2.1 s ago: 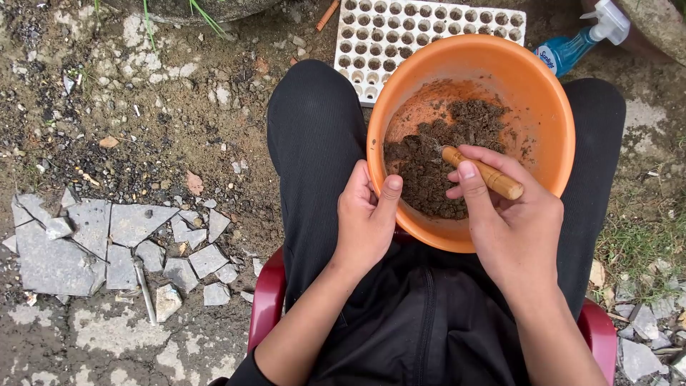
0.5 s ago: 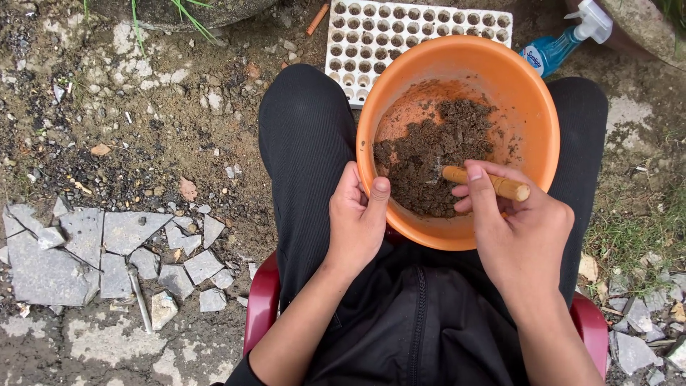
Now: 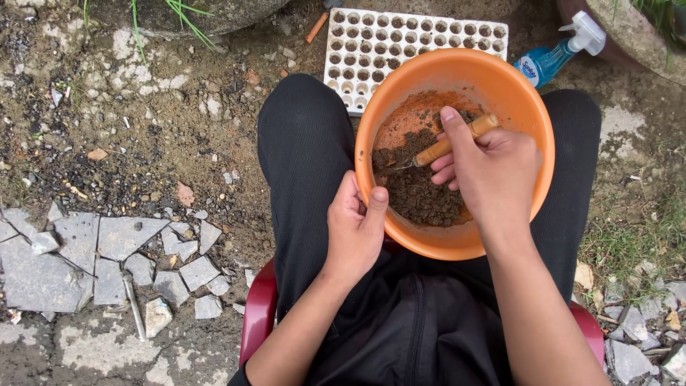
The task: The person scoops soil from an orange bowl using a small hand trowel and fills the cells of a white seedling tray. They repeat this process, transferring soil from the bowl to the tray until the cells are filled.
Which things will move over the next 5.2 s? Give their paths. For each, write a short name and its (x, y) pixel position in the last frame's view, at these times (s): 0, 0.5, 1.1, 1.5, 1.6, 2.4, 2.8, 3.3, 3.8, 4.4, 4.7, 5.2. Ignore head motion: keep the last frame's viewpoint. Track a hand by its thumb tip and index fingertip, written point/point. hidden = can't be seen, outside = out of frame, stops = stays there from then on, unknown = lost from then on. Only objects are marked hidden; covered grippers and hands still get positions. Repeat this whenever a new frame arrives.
small wooden-handled trowel: (443, 147) (426, 116) (435, 157) (470, 164) (462, 164) (431, 123) (426, 142) (425, 159) (438, 178) (440, 169) (461, 177) (443, 199)
left hand: (384, 187)/(374, 203) (385, 187)/(374, 204) (386, 188)/(379, 201) (385, 186)/(376, 204) (385, 187)/(376, 204) (389, 186)/(377, 206) (388, 186)/(379, 202) (388, 184)/(376, 203) (389, 186)/(376, 205) (391, 182)/(383, 195) stops
right hand: (446, 109)/(434, 150) (422, 86)/(434, 141) (429, 174)/(432, 140) (476, 155)/(475, 157) (469, 151)/(466, 156) (431, 108)/(432, 126) (423, 162)/(425, 136) (421, 178)/(425, 151) (434, 183)/(442, 168) (435, 192)/(441, 162) (452, 192)/(475, 167) (429, 232)/(447, 211)

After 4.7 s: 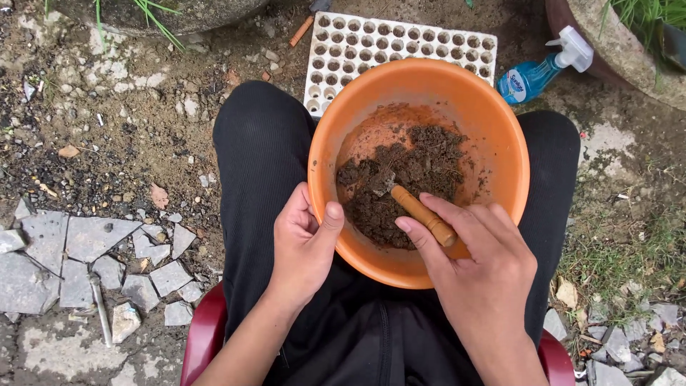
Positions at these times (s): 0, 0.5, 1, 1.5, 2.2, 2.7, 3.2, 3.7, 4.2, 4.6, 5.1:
small wooden-handled trowel: (413, 206) (395, 227) (405, 220) (403, 203) (405, 216) (390, 225) (401, 223) (389, 217) (402, 201) (412, 207) (390, 211)
right hand: (402, 221)/(427, 196) (378, 264)/(397, 241) (415, 252)/(424, 239) (399, 222)/(412, 196) (404, 242)/(405, 208) (382, 235)/(393, 214) (396, 225)/(407, 213) (383, 212)/(397, 213) (410, 180)/(406, 195) (417, 204)/(418, 192) (395, 245)/(385, 204)

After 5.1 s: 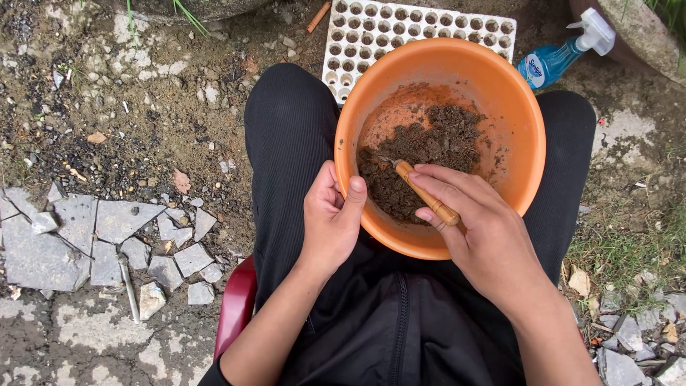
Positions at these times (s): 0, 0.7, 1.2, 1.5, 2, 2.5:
small wooden-handled trowel: (416, 182) (443, 188) (419, 205) (422, 201) (438, 182) (502, 159)
left hand: (361, 179)/(354, 194) (360, 178)/(353, 196) (361, 177)/(352, 196) (359, 177)/(354, 192) (356, 175)/(354, 192) (351, 166)/(344, 185)
right hand: (420, 214)/(411, 175) (448, 198)/(442, 178) (421, 235)/(413, 198) (424, 216)/(416, 198) (456, 173)/(439, 172) (555, 149)/(516, 149)

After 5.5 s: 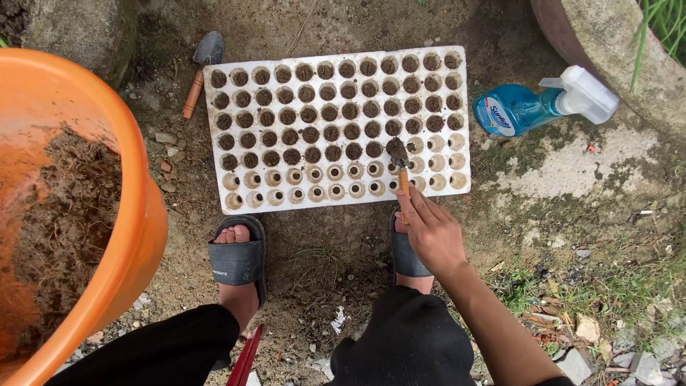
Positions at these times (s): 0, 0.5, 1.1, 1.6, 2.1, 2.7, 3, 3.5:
small wooden-handled trowel: (402, 177) (406, 191) (481, 189) outside outside outside outside outside
right hand: (399, 213)/(400, 192) (411, 218)/(412, 198) (528, 223)/(513, 197) unknown

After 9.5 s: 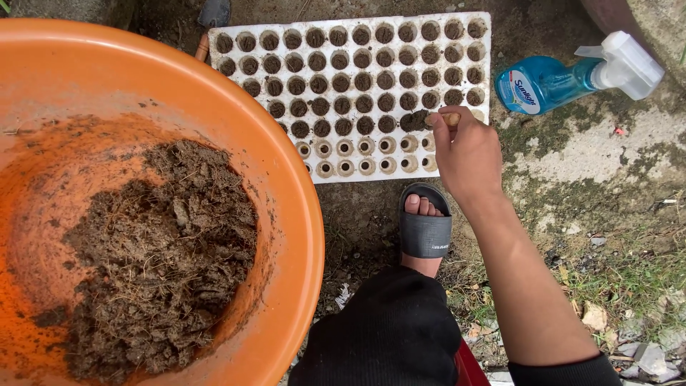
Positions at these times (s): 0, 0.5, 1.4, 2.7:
small wooden-handled trowel: (430, 120) (482, 115) outside outside
right hand: (435, 122)/(437, 120) (508, 114)/(495, 114) unknown

